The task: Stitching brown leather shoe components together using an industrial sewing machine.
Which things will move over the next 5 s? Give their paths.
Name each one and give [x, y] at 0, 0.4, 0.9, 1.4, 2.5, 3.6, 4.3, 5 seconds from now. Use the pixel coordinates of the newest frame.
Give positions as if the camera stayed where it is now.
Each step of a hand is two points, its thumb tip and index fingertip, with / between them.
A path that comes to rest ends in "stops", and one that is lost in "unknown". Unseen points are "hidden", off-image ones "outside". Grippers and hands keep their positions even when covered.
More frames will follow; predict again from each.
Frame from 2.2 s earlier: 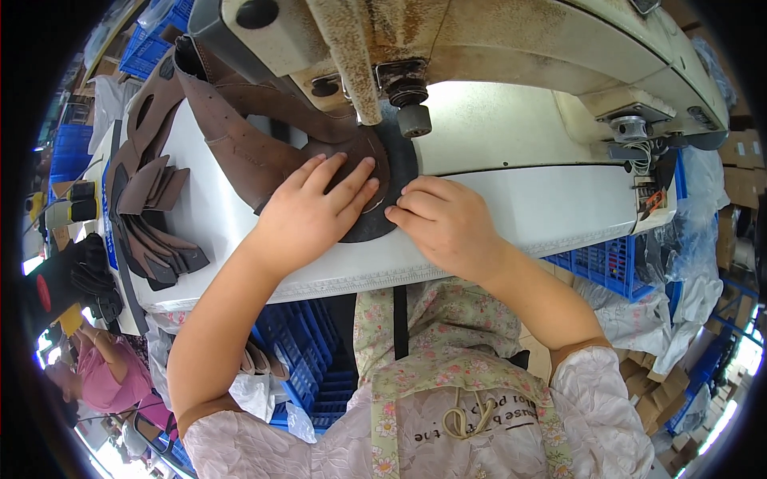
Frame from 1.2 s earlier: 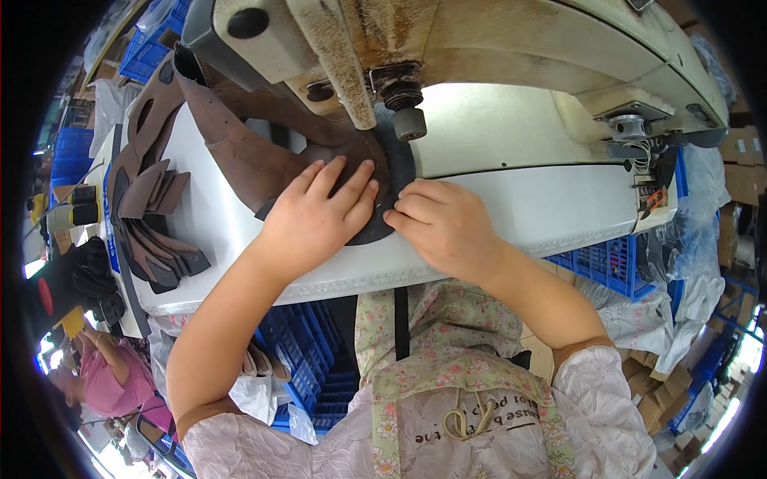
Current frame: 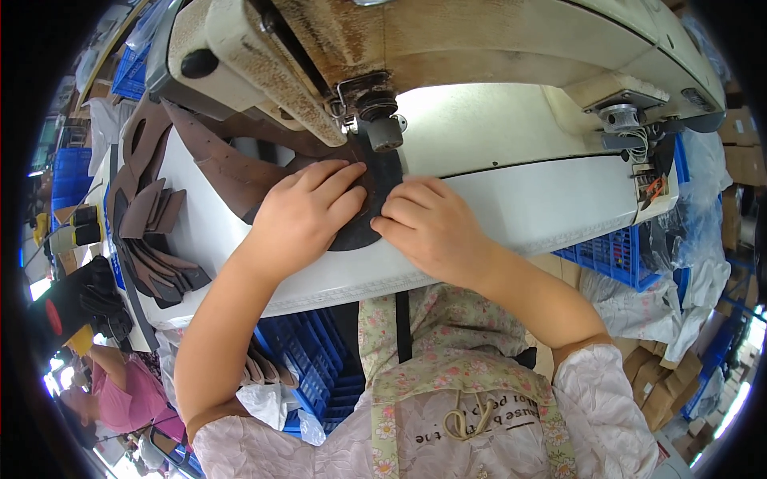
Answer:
brown leather shoe upper: [249, 168] [249, 169] [227, 167] [224, 168] [248, 171] [251, 163] [250, 150] [254, 148]
black curved leather strip: [383, 180] [384, 170] [380, 167] hidden [381, 168] [380, 164] [377, 159] [367, 176]
left hand: [334, 213]/[360, 187] [325, 210]/[349, 167] [298, 185]/[318, 156] [296, 185]/[314, 154] [335, 205]/[345, 166] [333, 198]/[343, 162] [329, 190]/[343, 151] [308, 200]/[340, 178]
right hand: [391, 239]/[384, 226] [390, 228]/[380, 208] [382, 231]/[375, 212] unknown

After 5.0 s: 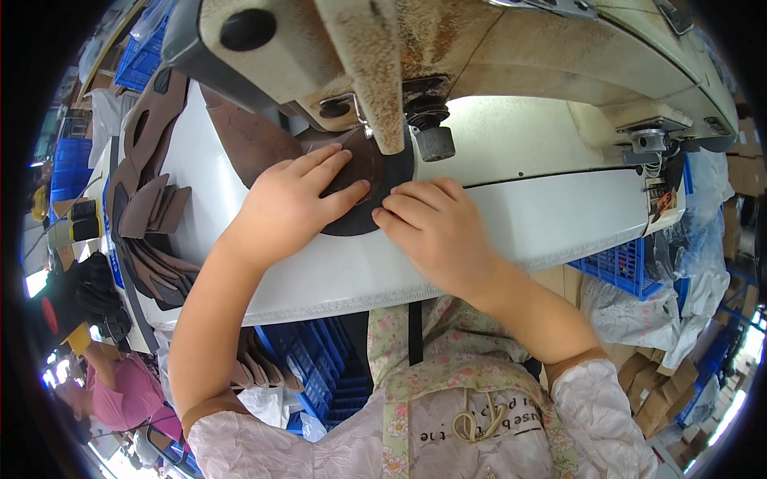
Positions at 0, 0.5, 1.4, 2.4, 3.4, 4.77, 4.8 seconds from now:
brown leather shoe upper: [270, 144] [274, 146] [272, 145] [264, 137] [249, 153] [263, 140] [263, 140]
black curved leather strip: [391, 180] [395, 176] [395, 174] [378, 177] [360, 192] [358, 201] [359, 201]
left hand: [326, 202]/[361, 180] [332, 205]/[367, 183] [336, 209]/[365, 177] [330, 189]/[364, 165] [317, 191]/[363, 161] [315, 193]/[359, 168] [315, 193]/[358, 168]

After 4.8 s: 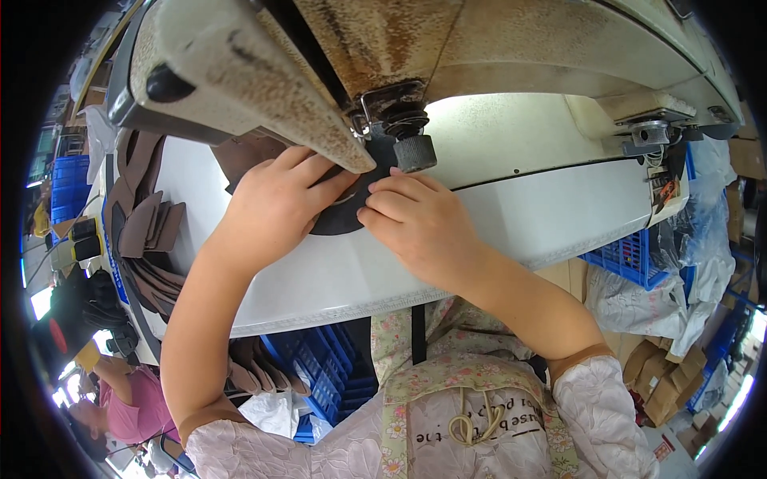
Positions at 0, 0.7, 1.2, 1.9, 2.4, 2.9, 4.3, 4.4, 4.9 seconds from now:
black curved leather strip: [350, 208] [349, 209] [350, 207] [356, 193] [358, 193] [353, 197] [350, 190] stops
right hand: [379, 232]/[373, 220] [377, 233]/[371, 220] [377, 232]/[369, 217] [374, 231]/[367, 219] [375, 232]/[367, 217] [373, 227]/[364, 212] [373, 218]/[363, 205] stops

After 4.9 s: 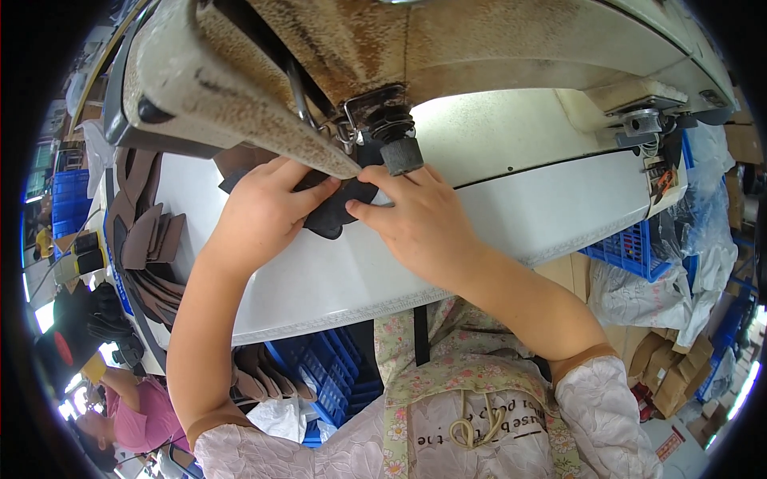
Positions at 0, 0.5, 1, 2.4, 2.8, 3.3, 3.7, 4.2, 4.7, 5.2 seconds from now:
brown leather shoe upper: [242, 159] [242, 160] [241, 160] [329, 153] [321, 146] [294, 146] [287, 148] [317, 150] [319, 148] [332, 152]
black curved leather strip: [344, 195] [341, 198] [332, 209] [348, 196] [355, 196] [349, 191] [339, 202] stops
left hand: [297, 203]/[332, 183] [296, 205]/[332, 183] [302, 201]/[330, 184] [326, 196]/[332, 176] [339, 185]/[322, 176] [333, 176]/[323, 171] [323, 173]/[314, 157] [333, 184]/[318, 171] [335, 173]/[319, 169] [326, 183]/[327, 173]
right hand: [372, 223]/[360, 207] [372, 223]/[361, 206] [367, 229]/[354, 209] [363, 223]/[351, 205] [375, 223]/[353, 206] [375, 223]/[353, 207] [385, 205]/[383, 199] [382, 211]/[386, 208] stops

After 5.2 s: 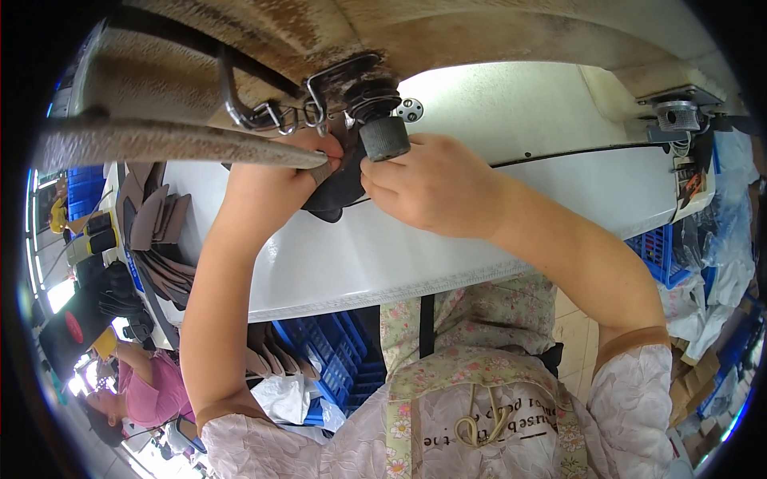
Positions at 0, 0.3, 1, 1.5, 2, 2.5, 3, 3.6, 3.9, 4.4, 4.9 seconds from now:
brown leather shoe upper: [336, 132] [230, 146] [236, 135] [236, 137] [249, 140] [253, 135] [251, 133] [243, 137] [240, 139] [230, 143] [224, 149]
black curved leather strip: [345, 184] [337, 187] [350, 181] [348, 179] [352, 169] [354, 163] [358, 158] [356, 152] [354, 151] [357, 146] [364, 140]
left hand: [328, 164]/[330, 153] [334, 160]/[331, 137] [335, 161]/[334, 152] [334, 165]/[338, 150] [329, 218]/[342, 167] [330, 210]/[345, 161] [337, 200]/[352, 153] [345, 185]/[349, 145] [347, 183]/[342, 158] [358, 175]/[352, 150] [365, 165]/[358, 141]
right hand: [386, 197]/[393, 195] [377, 211]/[378, 204] [379, 211]/[370, 194] [380, 219]/[370, 197] [378, 221]/[373, 194] [375, 217]/[370, 194] [378, 202]/[374, 185] [387, 188]/[380, 164] [383, 185]/[378, 163] [394, 177]/[391, 158] [401, 166]/[398, 143]

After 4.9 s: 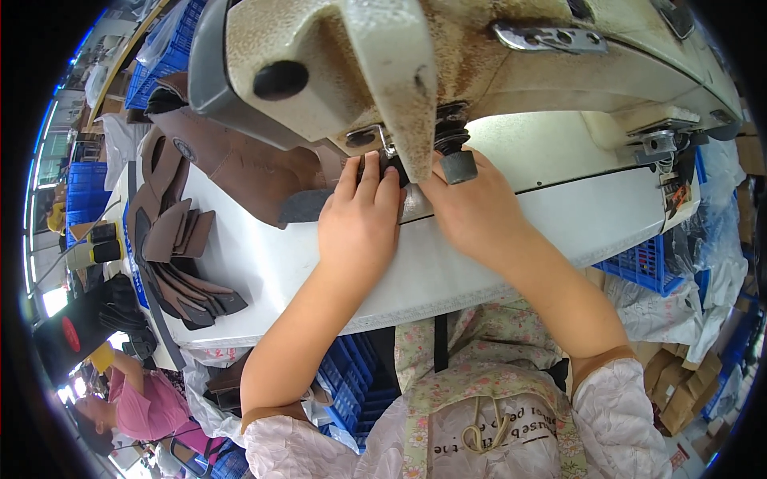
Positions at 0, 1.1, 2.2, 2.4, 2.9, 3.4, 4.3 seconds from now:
brown leather shoe upper: [258, 168] [265, 168] [268, 165] [260, 171] [241, 182] [229, 179] [231, 231]
black curved leather strip: [395, 170] [421, 149] [422, 147] [417, 160] [381, 187] [368, 194] [386, 208]
left hand: [393, 193]/[388, 170] [409, 183]/[404, 162] [412, 182]/[405, 162] [397, 195]/[395, 174] [326, 227]/[334, 186] [311, 209]/[324, 171] [352, 272]/[343, 191]
right hand: [429, 194]/[425, 174] [453, 170]/[425, 141] [454, 168]/[426, 138] [455, 174]/[430, 142] [430, 183]/[425, 153] [413, 184]/[417, 150] [418, 184]/[420, 150]

